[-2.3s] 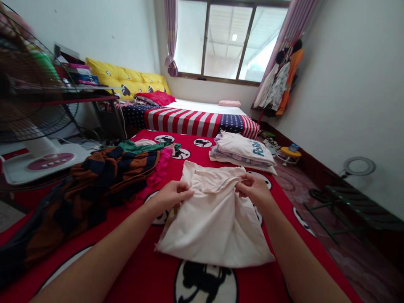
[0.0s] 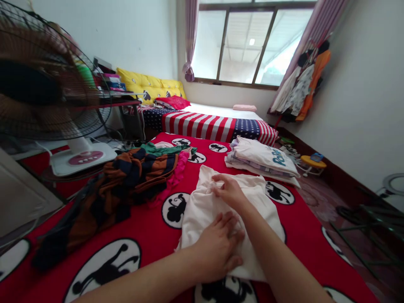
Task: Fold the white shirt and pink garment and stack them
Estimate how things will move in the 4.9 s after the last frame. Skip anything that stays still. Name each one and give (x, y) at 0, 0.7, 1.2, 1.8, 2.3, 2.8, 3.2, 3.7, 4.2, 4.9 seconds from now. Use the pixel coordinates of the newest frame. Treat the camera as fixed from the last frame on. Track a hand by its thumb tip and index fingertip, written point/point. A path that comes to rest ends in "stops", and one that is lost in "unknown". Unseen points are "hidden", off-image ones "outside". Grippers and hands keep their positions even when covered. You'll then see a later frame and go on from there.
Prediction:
white shirt with yellow print and pink pom-poms: (231, 221) (227, 224) (227, 225) (225, 225) (225, 228) (235, 223) (233, 223) (235, 211) stops
left hand: (243, 266)/(246, 234) (205, 189)/(202, 179) (205, 188)/(204, 179) (210, 179)/(217, 182) (216, 195)/(220, 192) (204, 193)/(202, 181) (213, 187)/(214, 174) (214, 169)/(212, 159) (204, 174)/(205, 165) (223, 206)/(221, 189)
right hand: (214, 188)/(212, 181) (221, 201)/(225, 202) (217, 197)/(219, 198) (220, 183)/(220, 172) (225, 190)/(224, 188) (257, 181)/(257, 178) (259, 199)/(261, 200) (270, 182)/(270, 175) (265, 188)/(267, 181) (247, 196)/(248, 184)

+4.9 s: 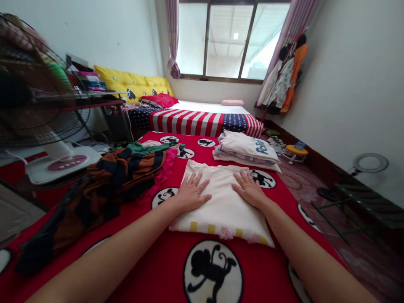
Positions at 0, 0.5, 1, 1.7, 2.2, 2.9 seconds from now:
white shirt with yellow print and pink pom-poms: (221, 202) (218, 198) (218, 235) (218, 234) (218, 236) (213, 232)
left hand: (210, 195)/(208, 180) (185, 216)/(199, 214) (175, 274)/(184, 259) (189, 181)/(190, 174) (210, 203)/(214, 188) (186, 181)/(187, 177)
right hand: (233, 184)/(234, 174) (257, 224)/(243, 216) outside/(263, 281) (253, 190)/(253, 191) (232, 202)/(229, 187) (232, 288)/(210, 265)

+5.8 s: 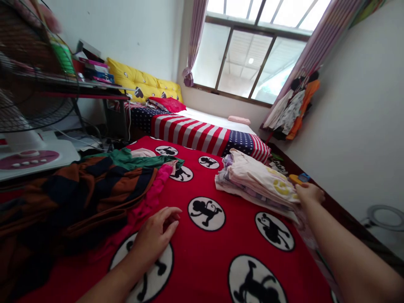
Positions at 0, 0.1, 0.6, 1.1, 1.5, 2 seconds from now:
left hand: (176, 221)/(182, 214) (176, 221)/(182, 215) (176, 222)/(182, 219) stops

